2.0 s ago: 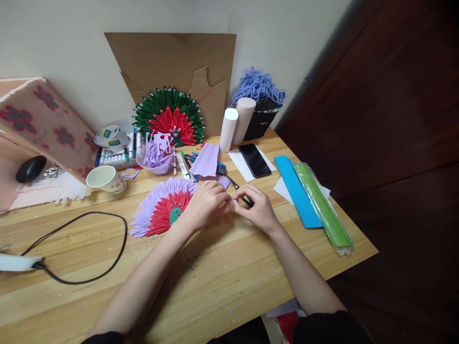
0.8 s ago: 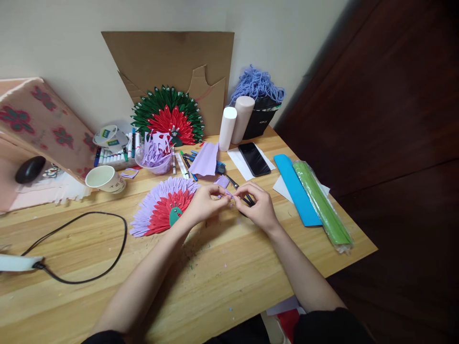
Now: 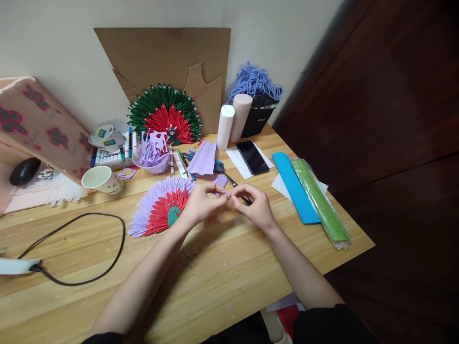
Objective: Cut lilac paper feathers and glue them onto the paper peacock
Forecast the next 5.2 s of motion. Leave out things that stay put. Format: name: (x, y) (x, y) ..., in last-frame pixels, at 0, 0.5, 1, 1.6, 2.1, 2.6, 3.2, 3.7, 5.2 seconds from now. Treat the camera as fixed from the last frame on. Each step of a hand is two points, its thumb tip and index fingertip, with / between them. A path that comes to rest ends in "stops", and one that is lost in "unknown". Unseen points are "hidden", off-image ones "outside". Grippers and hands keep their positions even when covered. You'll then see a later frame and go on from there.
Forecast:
small lilac paper feather: (227, 195) (229, 195) (226, 192) (228, 192) (230, 194) (229, 191) (227, 189) (226, 192) (42, 302)
left hand: (230, 195)/(229, 197) (225, 194)/(225, 195) (225, 193)/(226, 196) (230, 194)/(228, 193) (231, 195)/(228, 195) (229, 192)/(228, 194) (223, 184)/(222, 189) (223, 188)/(222, 194) (34, 309)/(53, 303)
right hand: (233, 197)/(233, 197) (236, 196)/(235, 197) (233, 197)/(227, 194) (234, 196)/(230, 194) (233, 197)/(231, 197) (234, 197)/(233, 198) (233, 197)/(231, 193) (229, 197)/(229, 196) (47, 299)/(46, 304)

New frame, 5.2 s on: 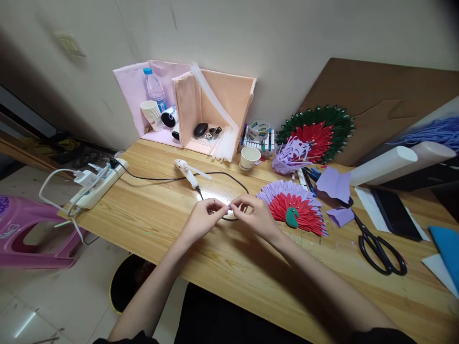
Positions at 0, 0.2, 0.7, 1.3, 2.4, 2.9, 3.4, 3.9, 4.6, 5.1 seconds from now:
small lilac paper feather: (229, 206) (227, 206) (221, 206) (180, 193) (175, 191) (176, 192) (173, 198) (231, 194) (272, 196) (270, 197)
white hot glue gun: (186, 172) (186, 172) (186, 172) (184, 171) (198, 193) (199, 191) (182, 171) (187, 172) stops
left hand: (231, 208)/(229, 211) (228, 207)/(227, 212) (221, 205)/(220, 210) (178, 193)/(179, 193) (175, 191)/(176, 192) (176, 192)/(176, 193) (172, 197)/(173, 198) (229, 195)/(228, 197) (270, 196)/(266, 200) (271, 199)/(265, 202)
right hand: (233, 207)/(229, 209) (230, 207)/(227, 209) (225, 202)/(221, 207) (182, 178)/(182, 178) (198, 203)/(201, 211) (199, 201)/(200, 206) (182, 177)/(183, 179) (245, 198)/(242, 192) (283, 198)/(281, 199) (279, 199)/(279, 200)

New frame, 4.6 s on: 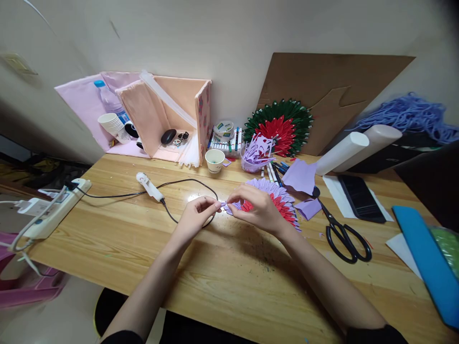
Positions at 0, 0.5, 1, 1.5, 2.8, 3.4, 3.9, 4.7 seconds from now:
small lilac paper feather: (224, 204) (220, 205) (218, 206) (214, 205) (209, 206) (211, 206) (212, 214) (210, 215)
left hand: (222, 204)/(222, 208) (219, 208)/(218, 210) (219, 207)/(219, 210) (207, 200)/(208, 208) (206, 203)/(206, 206) (206, 206)/(208, 201) (206, 215)/(211, 214) (194, 215)/(196, 214)
right hand: (232, 205)/(230, 206) (229, 206)/(228, 207) (228, 206)/(226, 206) (225, 207)/(222, 207) (219, 208)/(218, 205) (222, 210)/(218, 211) (221, 216)/(214, 217) (222, 215)/(219, 217)

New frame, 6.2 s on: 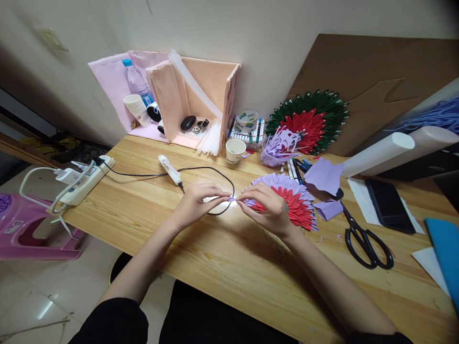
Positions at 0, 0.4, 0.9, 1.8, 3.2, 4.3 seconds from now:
small lilac paper feather: (232, 199) (233, 200) (233, 200) (234, 199) (218, 193) (144, 192)
white hot glue gun: (169, 168) (169, 168) (169, 168) (169, 168) (169, 168) (161, 184)
left hand: (229, 200)/(235, 196) (225, 202)/(235, 198) (229, 205)/(236, 200) (230, 200)/(233, 200) (210, 193)/(210, 191) (142, 194)/(144, 192)
right hand: (241, 202)/(238, 201) (241, 203)/(237, 201) (241, 203)/(236, 201) (241, 202)/(236, 200) (234, 197)/(232, 194) (168, 191)/(174, 200)

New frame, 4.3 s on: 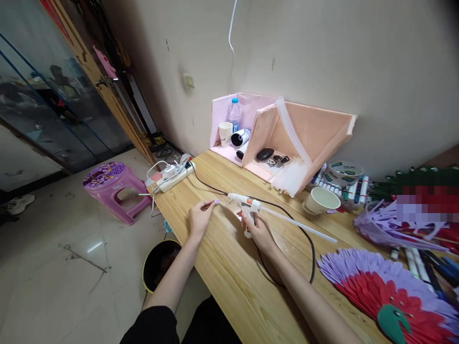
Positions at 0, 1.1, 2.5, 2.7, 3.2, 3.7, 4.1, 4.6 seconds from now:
small lilac paper feather: (217, 202) (218, 202) (298, 252) (348, 272) outside outside outside outside
white hot glue gun: (245, 204) (242, 209) (237, 183) stops
left hand: (216, 203)/(216, 201) (218, 203)/(218, 201) (290, 249)/(295, 249) (343, 275)/(351, 272) outside outside outside outside
right hand: (243, 212)/(242, 222) (241, 218)/(239, 225) (310, 259)/(306, 256) (355, 281)/(351, 275) outside outside outside outside

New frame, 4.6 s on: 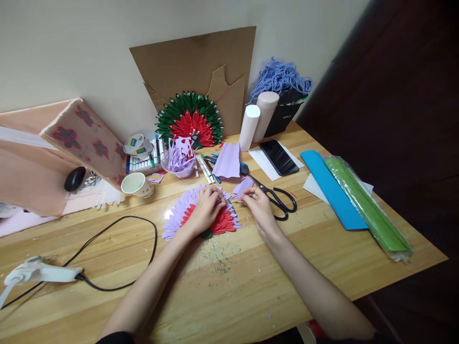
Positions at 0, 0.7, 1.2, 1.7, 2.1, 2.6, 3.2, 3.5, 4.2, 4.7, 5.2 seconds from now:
right hand: (241, 194)/(246, 192) (234, 200)/(235, 198) (231, 201)/(233, 201) (230, 199)/(232, 201) (235, 196)/(234, 197) (232, 202)/(228, 203) (229, 199)/(226, 201) (226, 200)/(226, 201) (224, 199)/(226, 203) (227, 200)/(227, 202) (232, 198)/(232, 200)

